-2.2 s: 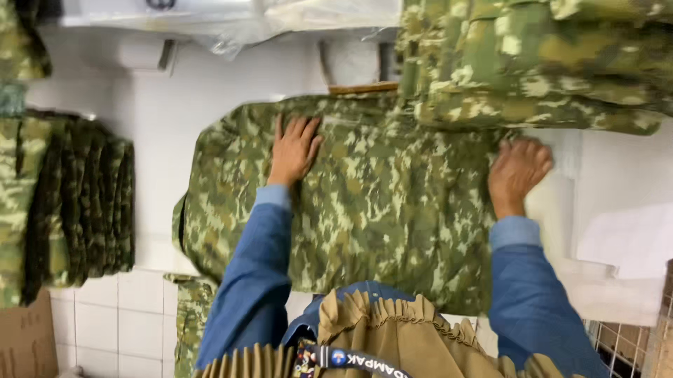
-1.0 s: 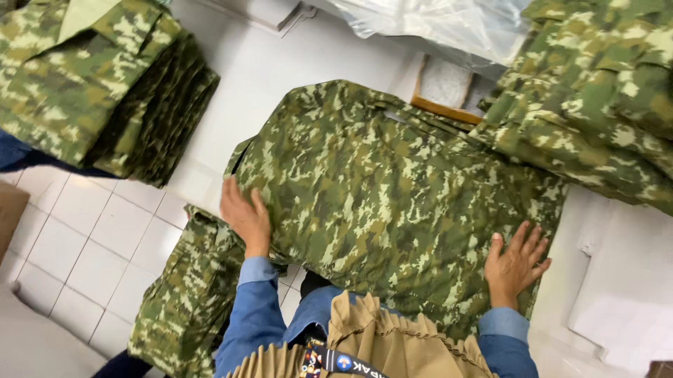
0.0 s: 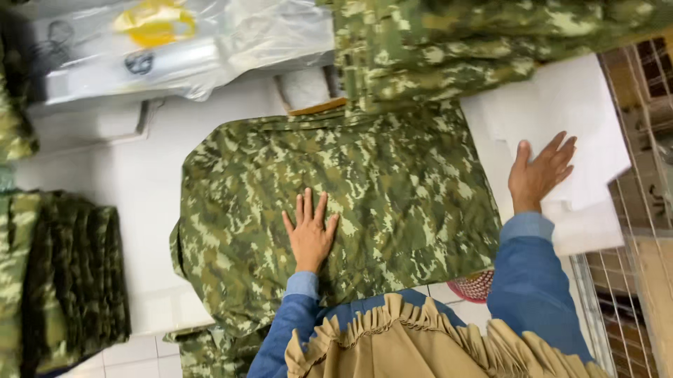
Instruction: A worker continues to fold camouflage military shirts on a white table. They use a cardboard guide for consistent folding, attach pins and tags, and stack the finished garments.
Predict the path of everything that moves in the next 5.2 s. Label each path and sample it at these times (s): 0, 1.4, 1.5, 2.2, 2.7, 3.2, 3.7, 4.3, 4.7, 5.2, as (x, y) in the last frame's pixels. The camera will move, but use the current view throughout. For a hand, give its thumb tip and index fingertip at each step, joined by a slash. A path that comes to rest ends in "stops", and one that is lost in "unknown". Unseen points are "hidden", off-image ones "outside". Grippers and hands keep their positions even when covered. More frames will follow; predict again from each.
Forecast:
camouflage shirt: (334, 210) (334, 210) (334, 210) (334, 210) (334, 210) (334, 210) (334, 210) (334, 210) (296, 206) (308, 204)
white cardboard folding insert: (568, 131) (529, 116) (515, 141) (309, 245) (270, 225) (248, 228) (250, 233) (253, 233) (217, 261) (217, 261)
left hand: (338, 222)/(327, 199) (380, 231)/(358, 205) (438, 263)/(424, 224) (235, 274)/(237, 271) (166, 277)/(164, 272) (184, 269)/(168, 261) (204, 256)/(188, 238) (236, 240)/(211, 227) (234, 239)/(209, 226) (233, 240)/(204, 227)
right hand: (523, 145)/(565, 136) (508, 173)/(499, 160) (486, 194)/(468, 154) (364, 214)/(372, 207) (316, 212)/(325, 207) (300, 226)/(309, 222) (309, 230)/(315, 233) (311, 231)/(320, 233) (278, 139)/(255, 127) (284, 150)/(304, 142)

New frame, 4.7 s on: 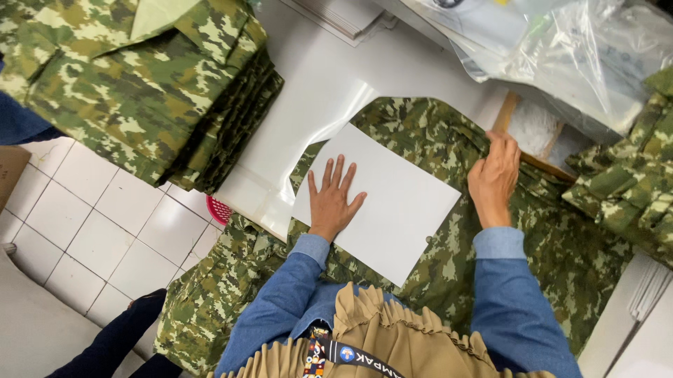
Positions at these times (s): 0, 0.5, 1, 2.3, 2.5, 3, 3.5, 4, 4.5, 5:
camouflage shirt: (454, 231) (450, 231) (444, 256) (436, 254) (439, 259) (445, 262) (457, 262) (457, 268) stops
left hand: (367, 198)/(356, 168) (366, 198)/(355, 168) (368, 201)/(357, 171) (349, 188)/(343, 201) (349, 188)/(343, 191) (440, 240)/(427, 189) (432, 219)/(445, 198) (426, 223)/(426, 218) (422, 224)/(421, 221) (417, 228)/(417, 226)
right hand: (494, 167)/(488, 140) (480, 175)/(501, 183) (427, 304)/(438, 293) (372, 162)/(368, 145) (354, 197)/(349, 174) (369, 274)/(370, 266) (511, 260)/(526, 245) (600, 251)/(586, 250) (469, 237)/(490, 221) (500, 251)/(517, 230)

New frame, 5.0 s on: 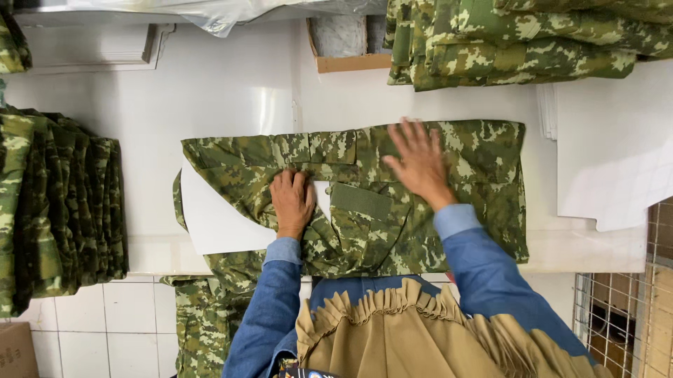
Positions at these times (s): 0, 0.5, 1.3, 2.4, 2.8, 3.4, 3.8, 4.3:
camouflage shirt: (357, 200) (362, 193) (344, 215) (347, 198) (344, 203) (352, 197) (322, 213) (318, 206)
left hand: (308, 187)/(305, 186) (305, 183)/(305, 171) (273, 244)/(277, 227) (262, 238)/(256, 230) (250, 231)/(245, 238) (255, 229)/(254, 226) (238, 251)/(239, 234) (243, 226)/(237, 220)
right hand: (384, 161)/(391, 132) (343, 167)/(340, 137) (446, 314)/(460, 316) (388, 180)/(398, 157) (413, 150)/(429, 150) (308, 301)/(333, 297) (329, 195)/(303, 187) (313, 181)/(309, 185)

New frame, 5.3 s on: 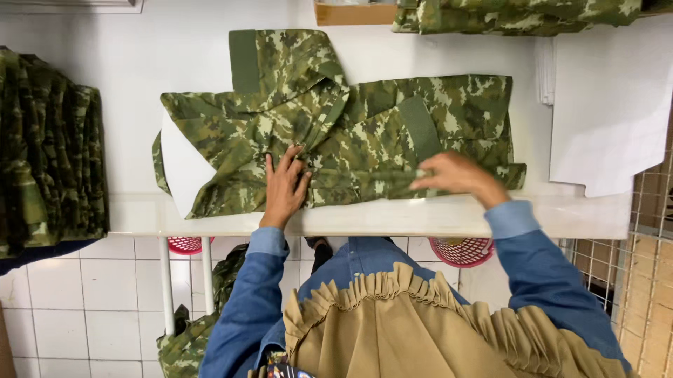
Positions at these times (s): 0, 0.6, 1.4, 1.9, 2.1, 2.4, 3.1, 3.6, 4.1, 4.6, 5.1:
camouflage shirt: (342, 142) (340, 167) (308, 161) (333, 158) (334, 158) (313, 156) (290, 159) (287, 155) (287, 151) (299, 151) (341, 147)
left hand: (311, 178)/(308, 176) (311, 200)/(302, 170) (214, 184)/(212, 188) (227, 173)/(219, 174) (221, 172)/(215, 176) (223, 170)/(217, 173) (222, 178)/(211, 168) (224, 177)/(214, 171) (219, 181)/(209, 166) (317, 186)/(289, 150) (327, 172)/(312, 178)
right hand: (414, 195)/(425, 189) (440, 158)/(443, 148) (218, 173)/(232, 168) (301, 96)/(304, 94) (416, 45)/(419, 48) (411, 60)/(412, 61) (215, 172)/(216, 167) (206, 160)/(205, 165) (232, 148)/(209, 135) outside (502, 160)/(481, 189)

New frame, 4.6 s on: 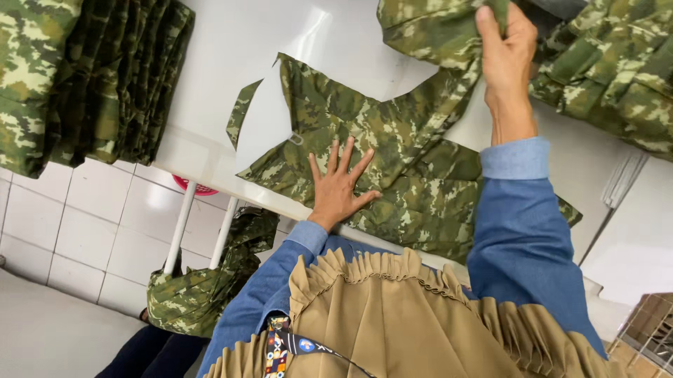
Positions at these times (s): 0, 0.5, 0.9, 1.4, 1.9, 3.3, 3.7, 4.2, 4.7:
camouflage shirt: (394, 168) (416, 168) (436, 179) (422, 169) (429, 173) (426, 177) (400, 169) (339, 128) (336, 128)
left hand: (383, 198)/(372, 155) (390, 184)/(370, 182) (389, 144)/(392, 136) (365, 170)/(365, 164) (461, 199)/(443, 167) (429, 216)/(421, 172) (419, 200)/(417, 167) (366, 187)/(356, 162) (380, 217)/(362, 210)
right hand: (487, 13)/(478, 13) (557, 243)/(524, 259) (550, 217)/(564, 203) (500, 228)/(516, 213) (515, 229)/(545, 212) (536, 204)/(591, 197) (546, 225)/(560, 220) (247, 102)/(253, 113) (409, 120)/(421, 132)

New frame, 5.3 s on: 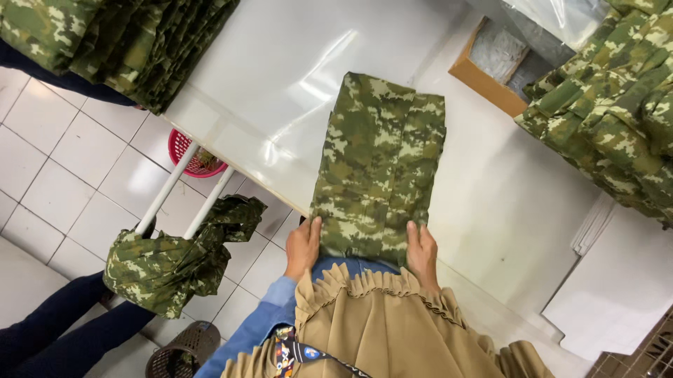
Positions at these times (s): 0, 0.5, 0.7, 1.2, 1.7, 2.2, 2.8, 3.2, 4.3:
camouflage shirt: (379, 168) (381, 175) (385, 170) (389, 169) (390, 171) (385, 174) (388, 173) (393, 184) (393, 178)
white cardboard folding insert: hidden hidden hidden hidden hidden hidden hidden (415, 124) (403, 107)
left hand: (317, 221)/(317, 242) (355, 122)/(353, 113) (366, 114)/(363, 116) (372, 117)/(362, 90) (398, 149)/(408, 128) (355, 136)/(348, 132) (373, 154)/(351, 149) (386, 156)/(385, 159) (373, 109)/(373, 111)
right hand: (412, 228)/(418, 232) (431, 116)/(431, 123) (442, 119)/(446, 126) (409, 181)/(409, 179) outside (474, 220)/(475, 222) (378, 137)/(391, 102) (400, 177)/(407, 169) (387, 130)/(405, 114)

